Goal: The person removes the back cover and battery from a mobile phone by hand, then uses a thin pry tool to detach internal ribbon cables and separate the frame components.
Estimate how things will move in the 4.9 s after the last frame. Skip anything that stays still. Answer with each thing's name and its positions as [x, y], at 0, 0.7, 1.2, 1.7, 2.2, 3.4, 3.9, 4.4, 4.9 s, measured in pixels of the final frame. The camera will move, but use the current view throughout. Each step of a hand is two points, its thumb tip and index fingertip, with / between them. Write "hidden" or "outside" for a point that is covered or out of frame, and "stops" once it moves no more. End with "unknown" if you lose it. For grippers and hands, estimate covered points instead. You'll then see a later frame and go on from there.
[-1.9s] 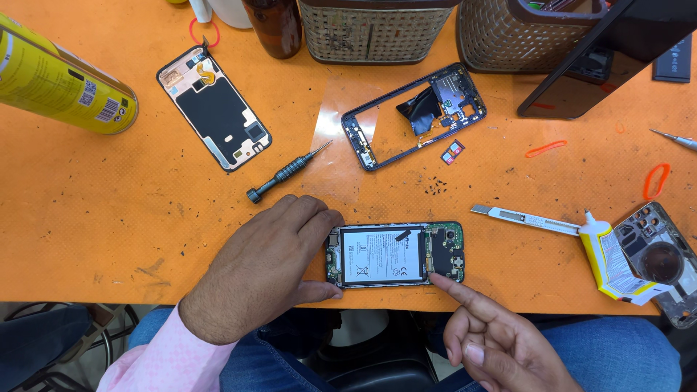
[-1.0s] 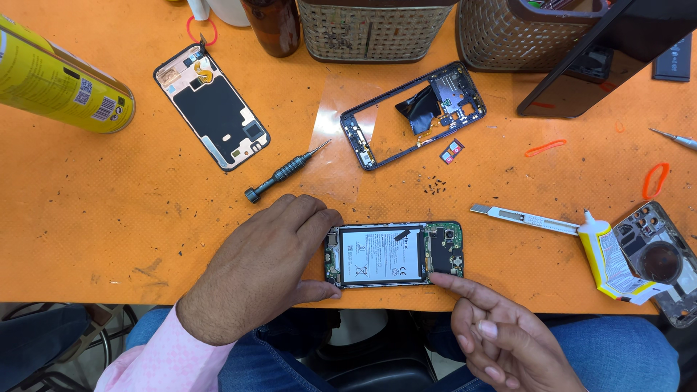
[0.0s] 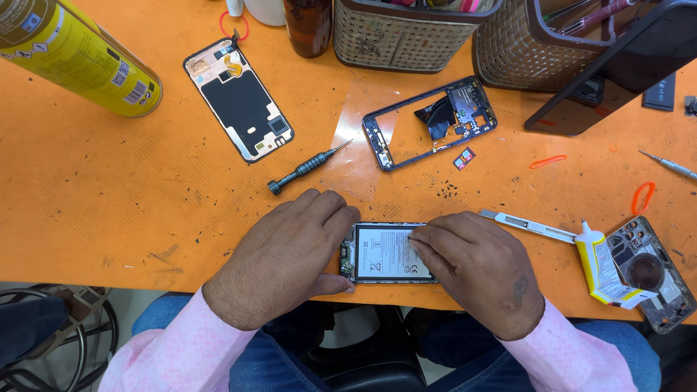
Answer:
left hand: [345, 300]/[354, 220] [348, 299]/[357, 217] [352, 288]/[366, 218] [351, 284]/[350, 216] [354, 284]/[356, 216] [328, 30]/outside outside outside [235, 248]/[222, 242]
right hand: [416, 249]/[419, 238] [429, 249]/[440, 222] [415, 288]/[422, 220] [422, 295]/[434, 223] [417, 295]/[429, 226] [410, 290]/[423, 225] [417, 291]/[430, 222] [422, 295]/[435, 214] [425, 297]/[430, 218]

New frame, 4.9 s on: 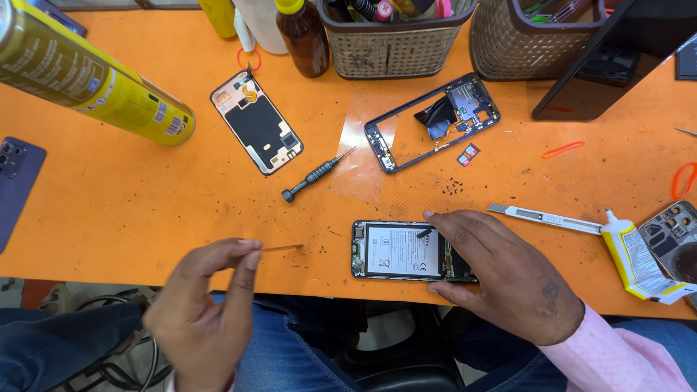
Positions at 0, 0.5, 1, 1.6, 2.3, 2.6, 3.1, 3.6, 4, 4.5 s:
thin flat metal pry tool: [272, 249] [336, 262] [409, 276] hidden hidden [365, 228] hidden hidden hidden [382, 195]
left hand: [250, 248]/[237, 242] [339, 281]/[327, 260] [379, 295]/[395, 263] [399, 331]/[421, 303] [364, 274]/[332, 256] [353, 246]/[341, 224] [364, 259]/[361, 236] [376, 255]/[391, 221] [375, 255]/[407, 216] [385, 204]/[401, 155]

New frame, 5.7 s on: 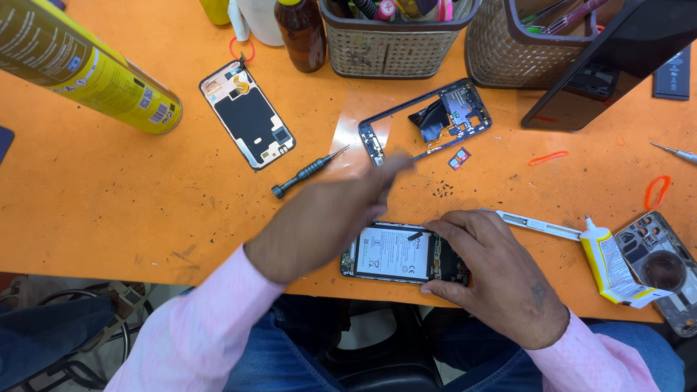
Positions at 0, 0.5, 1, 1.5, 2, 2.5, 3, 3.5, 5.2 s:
opened phone with white battery: [405, 254] [409, 251] [410, 251] [411, 250] [412, 250] [414, 252] [414, 250] [415, 252] [426, 252]
thin flat metal pry tool: [382, 198] hidden hidden hidden [408, 187] [408, 192] hidden hidden hidden
left hand: [375, 215]/[399, 160] [382, 245]/[399, 216] [386, 241]/[415, 207] [406, 214]/[422, 156] [405, 210]/[421, 147] [405, 218]/[422, 160] [417, 238]/[446, 195] [421, 233]/[447, 175] [419, 235]/[457, 197]
right hand: [426, 293]/[431, 222] [428, 293]/[433, 222] [428, 294]/[432, 221] [428, 292]/[432, 222] [430, 292]/[433, 224] [430, 293]/[434, 223] [428, 291]/[445, 225] [428, 291]/[456, 241] [574, 391]/[665, 317]

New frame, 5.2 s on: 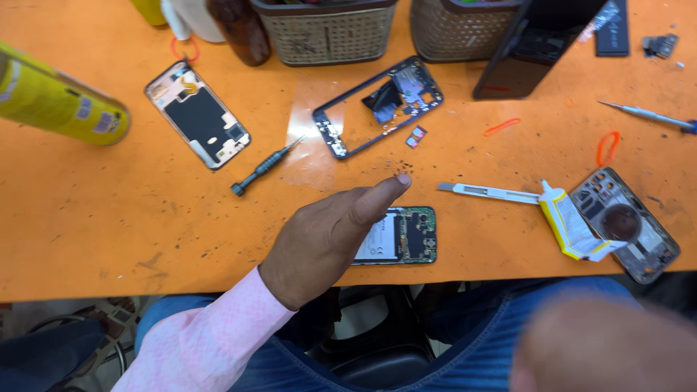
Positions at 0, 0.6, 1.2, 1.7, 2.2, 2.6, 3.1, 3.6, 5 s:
opened phone with white battery: [377, 236] [367, 238] [367, 241] [353, 241] [358, 234] [361, 242] stops
yellow spray can: [54, 98] [54, 98] [54, 98] [54, 98] outside outside [304, 331] [320, 303] [337, 296]
left hand: [373, 221]/[398, 178] [357, 220]/[370, 182] [364, 221]/[376, 162] [258, 199]/[173, 163] [1, 37]/outside [36, 126]/outside [340, 339]/[310, 285] [346, 319]/[331, 253] [361, 320]/[333, 243]
right hand: [515, 354]/[583, 272] [394, 278]/[397, 203] [395, 274]/[395, 205] [383, 268]/[384, 207] [388, 258]/[387, 199] [390, 267]/[389, 206] [390, 274]/[391, 210] stops

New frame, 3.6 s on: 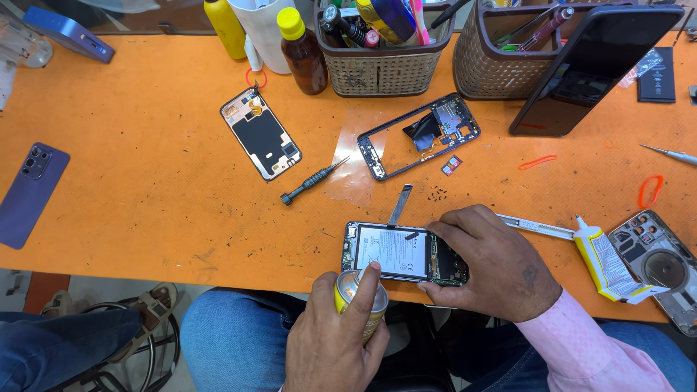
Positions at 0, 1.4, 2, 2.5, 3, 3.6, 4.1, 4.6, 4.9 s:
yellow spray can: [359, 305] [374, 301] [375, 304] [368, 302] [377, 303] [350, 321] [133, 189] stops
left hand: [380, 327]/[373, 260] [394, 329]/[374, 252] [396, 330]/[377, 255] [391, 327]/[368, 253] [399, 329]/[377, 253] [377, 334]/[338, 265] [166, 191]/[7, 182] [295, 277]/[226, 226] [388, 242]/[423, 208]

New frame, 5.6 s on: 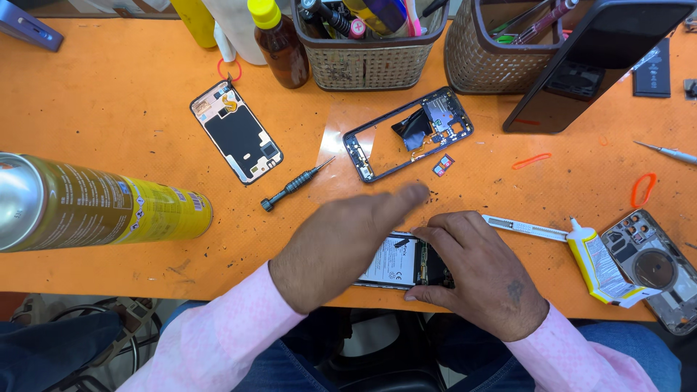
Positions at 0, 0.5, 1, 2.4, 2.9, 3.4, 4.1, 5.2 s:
opened phone with white battery: [396, 261] [392, 261] [392, 263] [393, 263] [392, 264] [390, 267] [388, 271] [387, 273]
thin flat metal pry tool: [392, 198] [392, 187] [392, 189] [391, 191] [383, 222] [373, 257] [355, 293] hidden
left hand: [391, 218]/[413, 177] [393, 192]/[404, 149] [392, 202]/[407, 154] [393, 209]/[406, 158] [396, 243]/[423, 206] [356, 293]/[352, 293] [357, 307]/[341, 321] [356, 300]/[367, 278]
right hand: [411, 303]/[418, 234] [410, 302]/[417, 232] [411, 304]/[417, 235] [412, 303]/[417, 234] [415, 302]/[417, 235] [413, 304]/[415, 238] [410, 304]/[411, 241] [413, 303]/[415, 255]

